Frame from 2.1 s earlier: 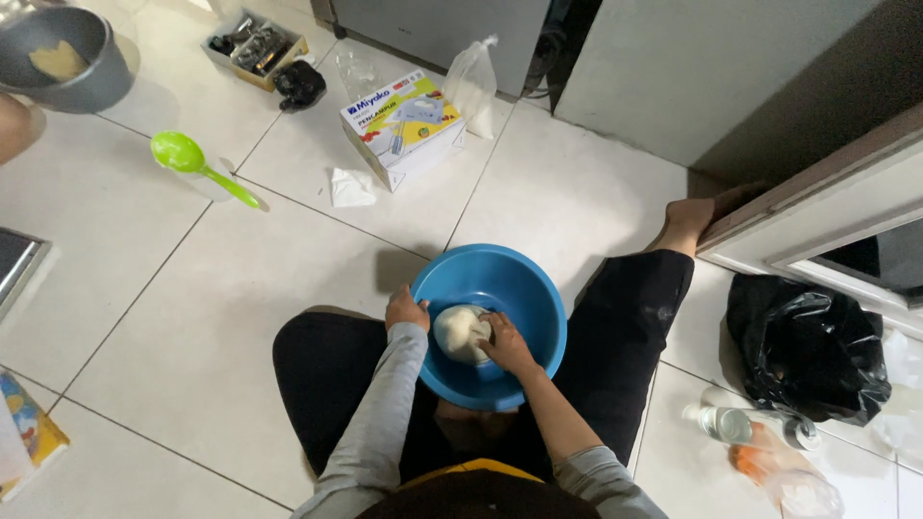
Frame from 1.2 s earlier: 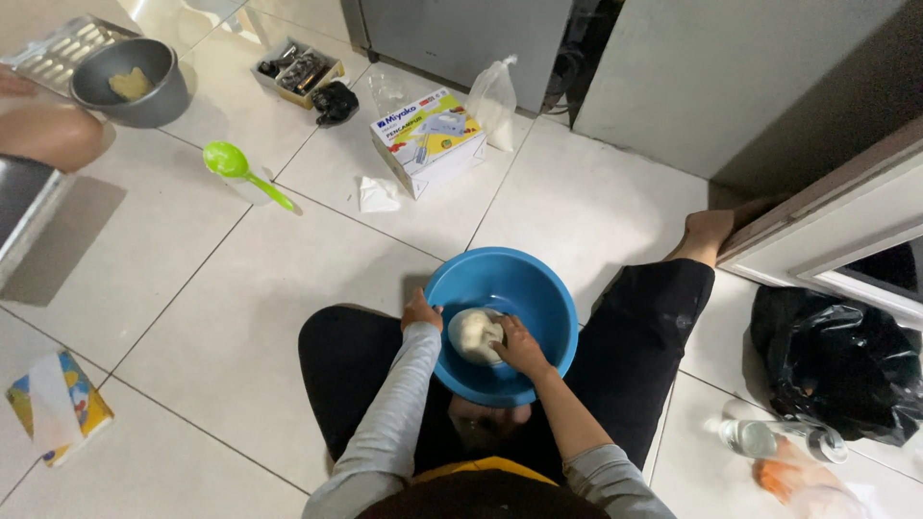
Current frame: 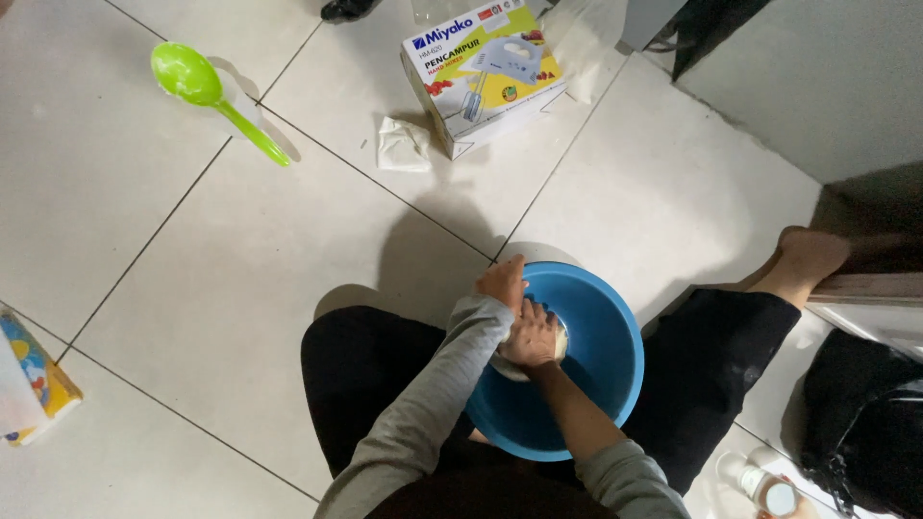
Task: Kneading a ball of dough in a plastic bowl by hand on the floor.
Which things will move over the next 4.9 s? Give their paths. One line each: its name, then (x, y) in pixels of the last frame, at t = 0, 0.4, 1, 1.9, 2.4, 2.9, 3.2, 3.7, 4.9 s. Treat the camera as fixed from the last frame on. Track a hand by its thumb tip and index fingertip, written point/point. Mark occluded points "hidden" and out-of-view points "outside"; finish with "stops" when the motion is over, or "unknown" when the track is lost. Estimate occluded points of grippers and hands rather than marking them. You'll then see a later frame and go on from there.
ball of white dough: (529, 346) (531, 335) (539, 353) (559, 346) (539, 331) (540, 338) (547, 342) (533, 334) (521, 365)
blue plastic bowl: (549, 360) (550, 355) (555, 351) (557, 344) (559, 346) (559, 345) (556, 344) (558, 337) (553, 349)
left hand: (523, 277)/(516, 273) (527, 275)/(519, 262) (508, 286)/(493, 264) (501, 287)/(488, 269) (503, 289)/(488, 273) (503, 289)/(490, 272) (498, 287)/(485, 273) (494, 287)/(482, 277) (505, 288)/(487, 274)
right hand: (502, 332)/(514, 314) (518, 311)/(516, 288) (503, 352)/(513, 332) (582, 331)/(583, 324) (535, 291)/(535, 279) (544, 323)/(542, 302) (585, 359)/(574, 349) (563, 280)/(560, 312) (489, 366)/(495, 344)

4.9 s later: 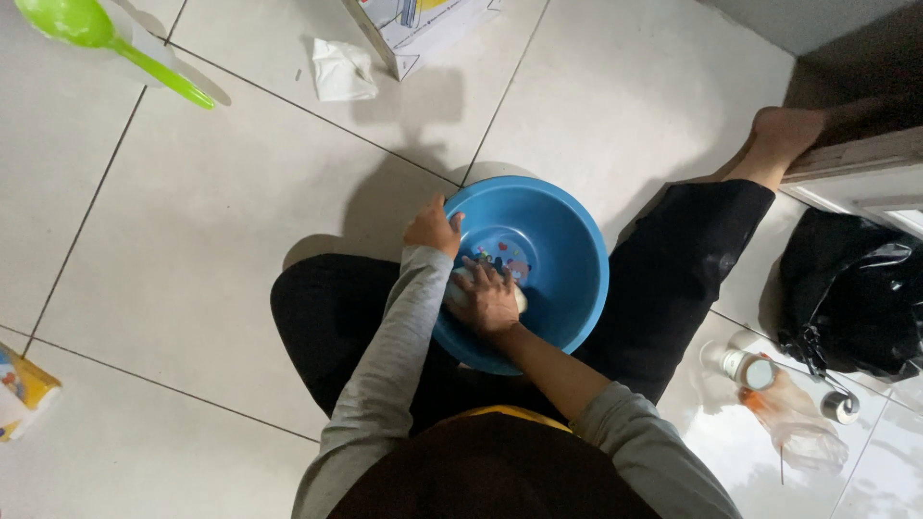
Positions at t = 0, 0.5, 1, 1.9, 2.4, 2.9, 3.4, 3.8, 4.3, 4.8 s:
ball of white dough: (483, 296) (489, 284) (493, 280) (506, 318) (555, 258) (514, 266) (516, 276) (515, 263) (490, 322) (483, 301)
left hand: (460, 217)/(440, 204) (465, 223)/(444, 209) (464, 225)/(444, 208) (461, 220)/(440, 203) (452, 224)/(435, 210) (449, 225)/(432, 212) (445, 224)/(430, 215) (448, 245)/(425, 239) (470, 207)/(447, 202) (482, 190)/(462, 201)
right hand: (450, 301)/(454, 278) (464, 263)/(461, 247) (464, 239)/(475, 240) (499, 297)/(506, 300) (619, 262)/(591, 250) (490, 307)/(479, 291) (556, 272)/(554, 271) (561, 201)/(547, 223) (469, 325)/(483, 297) (449, 310)/(462, 289)

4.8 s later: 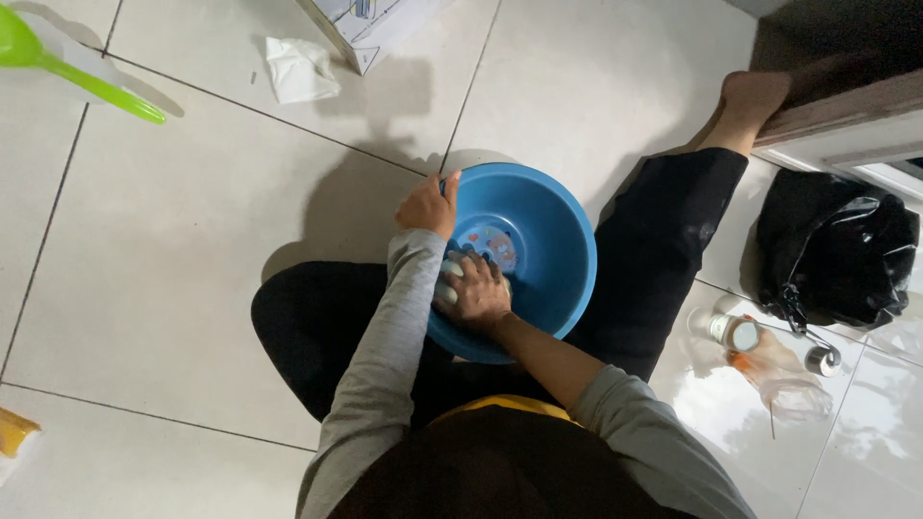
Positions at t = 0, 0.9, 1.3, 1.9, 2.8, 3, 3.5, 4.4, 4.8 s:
ball of white dough: (469, 288) (475, 262) (491, 294) (544, 255) (483, 253) (481, 243) (481, 268) (490, 276) (476, 258)
left hand: (457, 176)/(438, 189) (444, 206)/(427, 199) (438, 208)/(416, 193) (433, 208)/(408, 190) (440, 204)/(418, 194) (431, 206)/(410, 192) (429, 205)/(416, 193) (429, 207)/(411, 189) (431, 208)/(413, 197)
right hand: (436, 301)/(446, 278) (448, 230)/(456, 232) (465, 298)/(474, 287) (580, 257)/(592, 270) (494, 280)/(497, 279) (484, 266)/(489, 266) (502, 318)/(488, 312) (491, 308)/(503, 309) (446, 273)/(461, 271)

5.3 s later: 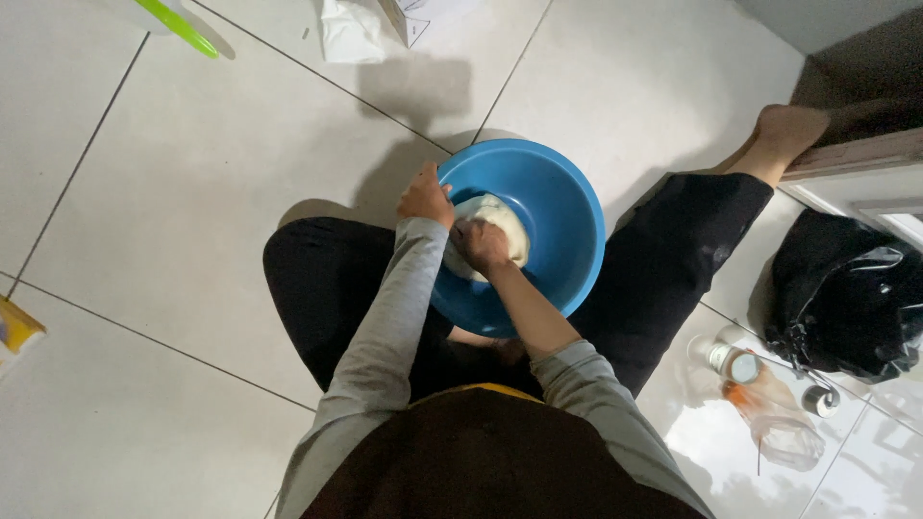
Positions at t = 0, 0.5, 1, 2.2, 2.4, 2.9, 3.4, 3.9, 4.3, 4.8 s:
ball of white dough: (486, 236) (488, 244) (490, 268) (486, 240) (486, 246) (509, 286) (510, 287) (499, 240) (503, 242) (556, 227)
left hand: (447, 186)/(435, 176) (447, 185)/(437, 178) (447, 189)/(433, 179) (456, 189)/(444, 179) (455, 189)/(444, 180) (457, 187)/(443, 171) (464, 193)/(444, 181) (459, 187)/(443, 175) (447, 191)/(431, 183) (444, 201)/(431, 190)
right hand: (458, 225)/(464, 238) (531, 224)/(518, 218) (491, 227)/(515, 255) (482, 200)/(501, 190) (478, 207)/(471, 193) (491, 302)/(515, 302) (506, 317)/(502, 257) (470, 248)/(486, 212) (480, 247)/(494, 213) (601, 233)/(583, 205)

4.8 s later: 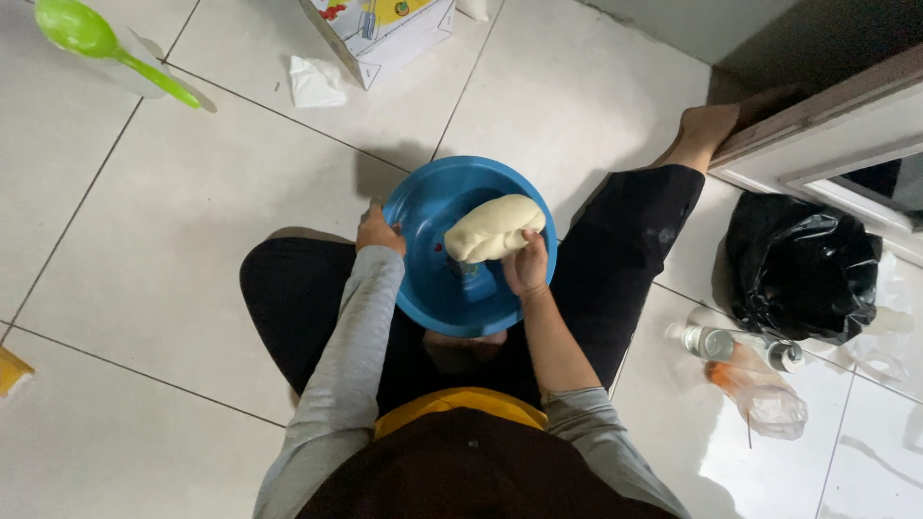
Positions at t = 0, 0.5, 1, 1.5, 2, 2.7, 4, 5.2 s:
ball of white dough: (495, 229) (475, 258) (455, 253) (454, 242) (459, 269) (480, 247) (455, 288) (451, 272)
left hand: (396, 223)/(384, 216) (407, 218)/(386, 209) (421, 191)/(398, 189) (416, 206)/(398, 189) (415, 200)/(402, 182) (412, 204)/(398, 182) (410, 208)/(395, 192) (409, 205)/(395, 189)
right hand: (534, 228)/(516, 207) (488, 254)/(499, 238) (427, 264)/(436, 241) (420, 232)/(439, 222) (439, 301)/(446, 253) (494, 257)/(520, 251) (452, 267)/(461, 257) (427, 249)/(445, 239)

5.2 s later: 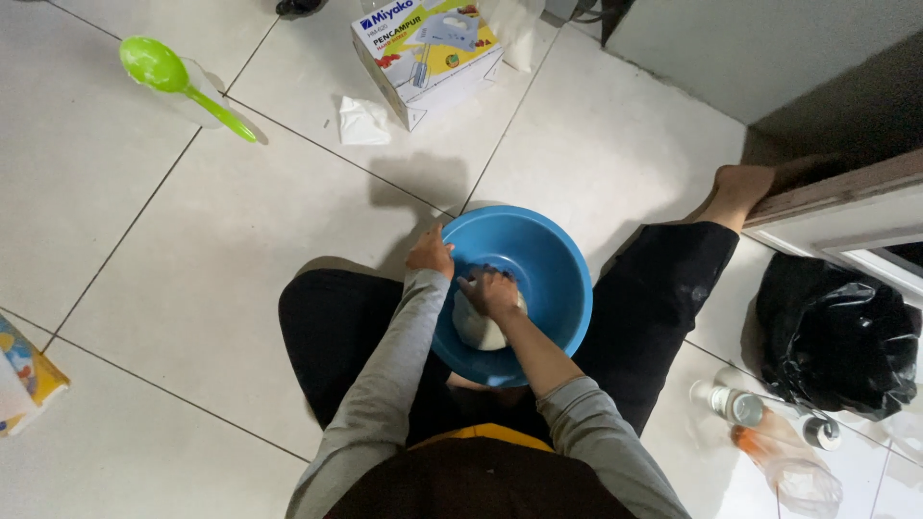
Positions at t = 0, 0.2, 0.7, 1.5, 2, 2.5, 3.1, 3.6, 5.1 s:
ball of white dough: (486, 313) (491, 324) (508, 326) (487, 287) (483, 299) (483, 286) (492, 295) (507, 343) (497, 301)
left hand: (450, 244)/(437, 228) (450, 243)/(438, 226) (447, 243)/(431, 229) (443, 260)/(419, 244) (464, 213)/(449, 233) (471, 226)/(445, 228) (462, 240)/(452, 220) (464, 239)/(451, 216) (466, 231)/(455, 212)
right hand: (464, 289)/(482, 279) (467, 304)/(479, 301) (525, 295)/(531, 303) (467, 295)/(476, 293) (449, 329)/(447, 282) (454, 267)/(466, 268) (457, 285)/(467, 266) (503, 360)/(502, 348) (475, 264)/(479, 263)

